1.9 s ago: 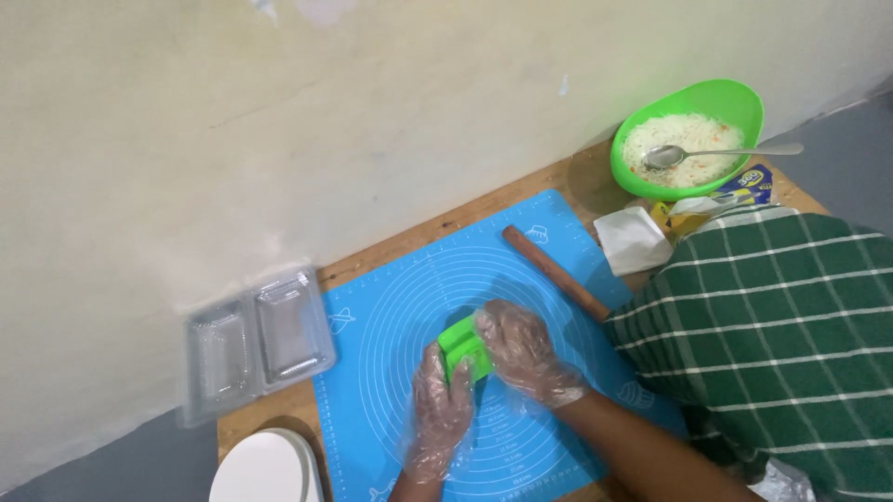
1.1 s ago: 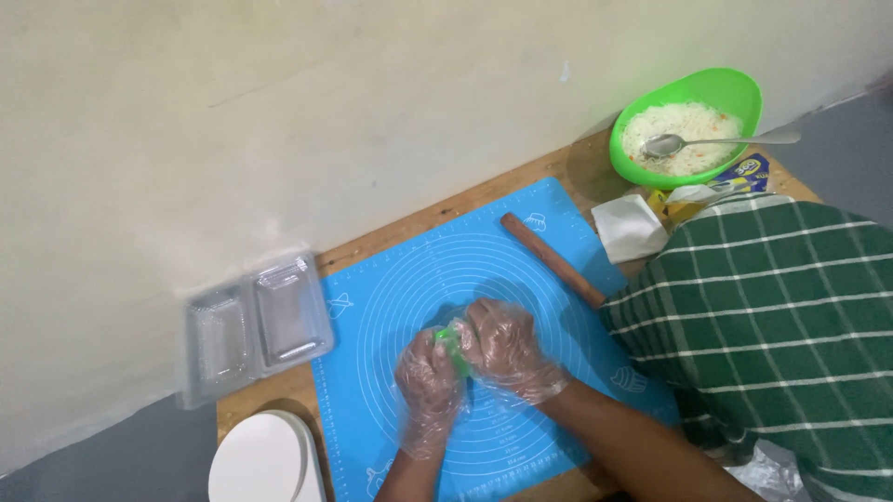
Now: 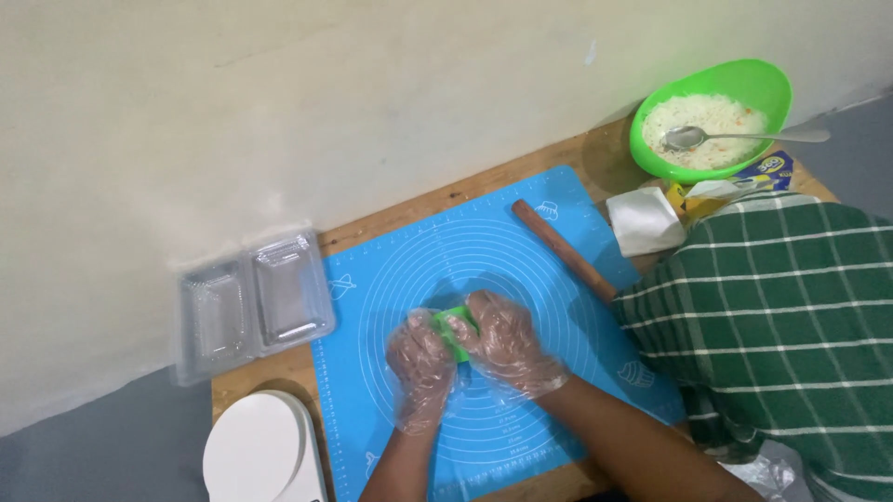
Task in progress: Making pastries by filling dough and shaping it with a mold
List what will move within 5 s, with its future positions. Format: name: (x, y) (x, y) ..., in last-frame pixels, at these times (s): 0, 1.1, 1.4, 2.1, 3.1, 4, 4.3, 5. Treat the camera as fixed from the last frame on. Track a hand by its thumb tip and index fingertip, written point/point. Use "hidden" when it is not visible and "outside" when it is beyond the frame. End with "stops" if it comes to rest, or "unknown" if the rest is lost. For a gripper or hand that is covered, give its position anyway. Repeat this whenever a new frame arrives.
green plastic pastry mold: (453, 332) (456, 328) (451, 329) (449, 331) (445, 327) (444, 327) (435, 336) (422, 303)
left hand: (438, 320)/(416, 313) (438, 315)/(429, 310) (431, 319)/(414, 313) (427, 316)/(413, 311) (437, 325)/(410, 318) (425, 325)/(405, 314) (400, 323)/(390, 316) (419, 317)/(389, 270)
right hand: (449, 316)/(472, 316) (440, 324)/(467, 317) (445, 327)/(469, 317) (436, 324)/(464, 317) (434, 318)/(463, 318) (435, 325)/(462, 317) (433, 336)/(446, 322) (438, 335)/(447, 297)

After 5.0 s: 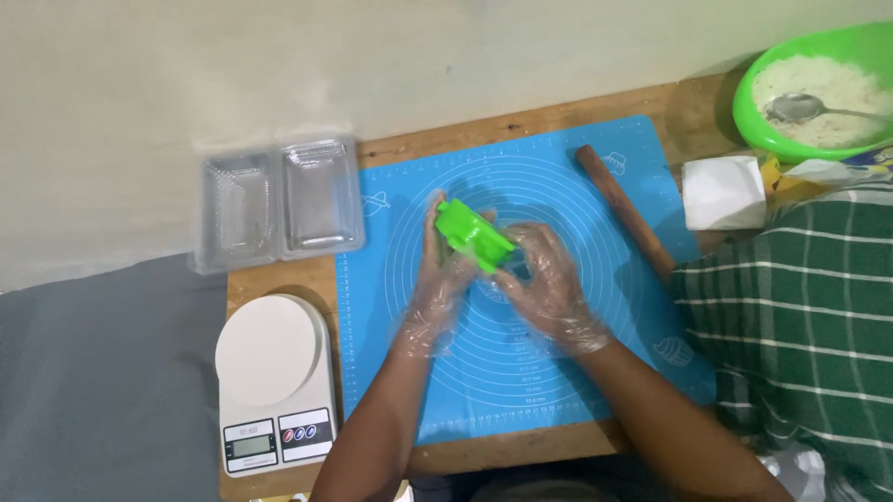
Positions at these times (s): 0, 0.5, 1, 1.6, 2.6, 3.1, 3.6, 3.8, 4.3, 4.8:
green plastic pastry mold: (473, 236) (467, 236) (465, 238) (478, 232) (491, 236) (492, 235) (500, 236) (502, 234) (492, 230) (444, 228)
half-moon filled pastry: hidden hidden hidden (479, 233) (497, 236) (501, 236) (515, 237) (513, 234) (519, 235) (523, 235)
left hand: (471, 248)/(440, 193) (493, 269)/(445, 199) (495, 275)/(450, 203) (502, 268)/(464, 208) (491, 261)/(479, 211) (502, 266)/(483, 215) (518, 287)/(495, 227) (518, 289)/(494, 224) (505, 278)/(476, 219) (401, 224)/(399, 209)
right hand: (483, 272)/(501, 234) (490, 264)/(488, 237) (491, 260)/(487, 239) (512, 246)/(515, 232) (528, 230)/(526, 225) (499, 238)/(517, 207) (509, 243)/(529, 217) (510, 242)/(531, 227) (521, 237)/(531, 210) (524, 245)/(537, 209)

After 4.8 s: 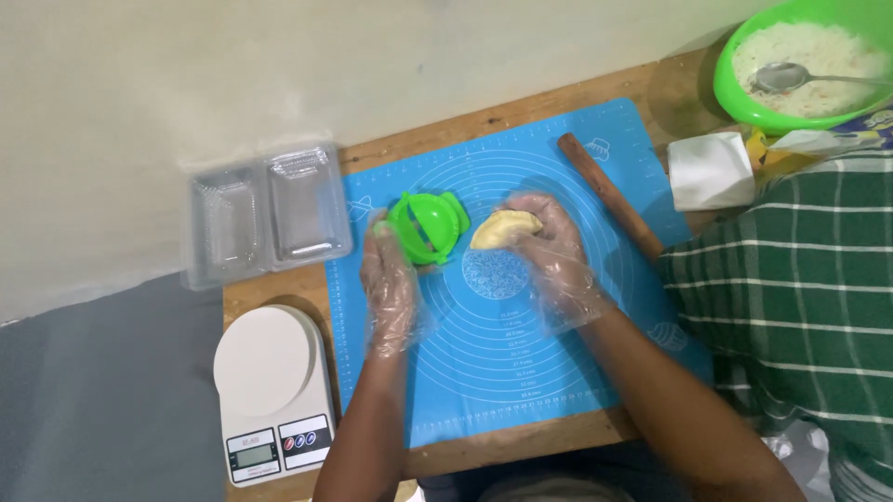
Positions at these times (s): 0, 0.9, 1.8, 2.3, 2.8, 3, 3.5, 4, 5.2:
half-moon filled pastry: (504, 229) (492, 240) (476, 257) stops
left hand: (381, 226)/(381, 211) (493, 256)/(471, 229) (466, 250)/(461, 234) (466, 249)/(460, 233) (465, 244)/(459, 231) (464, 245)/(458, 232) (482, 266)/(464, 231) (479, 263)/(460, 224) (479, 263)/(461, 223)
right hand: (506, 239)/(517, 202) (488, 250)/(505, 210) (495, 246)/(488, 230) (488, 246)/(487, 239) (483, 247)/(481, 241) (490, 245)/(480, 237) (489, 244)/(485, 241) (492, 242)/(487, 239) (487, 249)/(482, 240)

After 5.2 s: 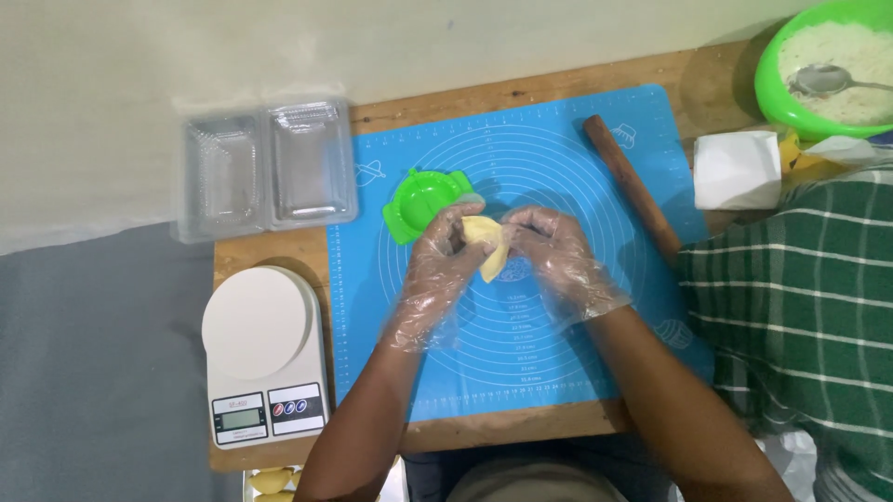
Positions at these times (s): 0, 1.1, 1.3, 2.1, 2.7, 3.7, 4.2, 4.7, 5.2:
half-moon filled pastry: (488, 244) (483, 241) (484, 240) (486, 234) (298, 439) outside (384, 501) (397, 481) (395, 487)
left hand: (493, 244)/(478, 200) (488, 240)/(472, 198) (487, 241)/(472, 199) (493, 235)/(478, 195) (248, 467)/(240, 394) outside (366, 498)/outside (379, 487)/(380, 496) (400, 480)/(391, 482)

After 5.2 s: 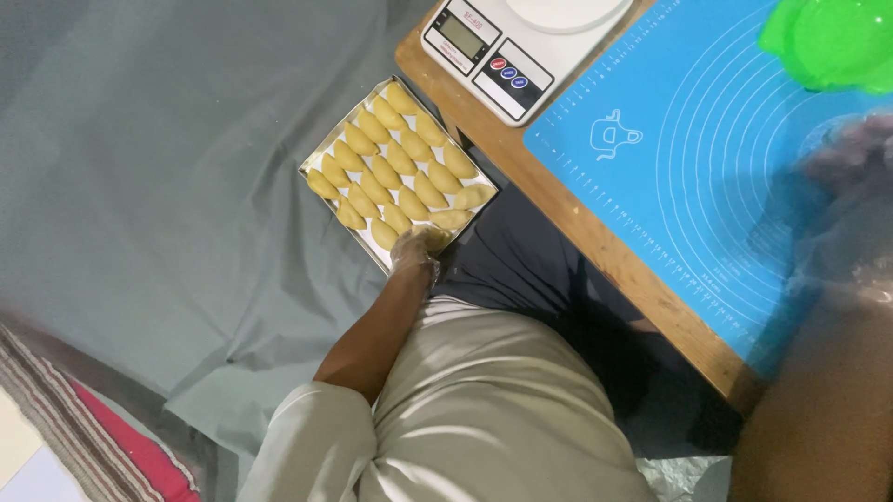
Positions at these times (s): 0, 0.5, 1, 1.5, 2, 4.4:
left hand: (446, 239)/(432, 235) (422, 231)/(423, 233) (427, 234)/(414, 221) (434, 232)/(424, 224) (421, 231)/(424, 228) outside
right hand: outside/(882, 123) (892, 139)/(883, 120) (885, 128)/(872, 120) outside/(888, 127) outside/(889, 118) outside

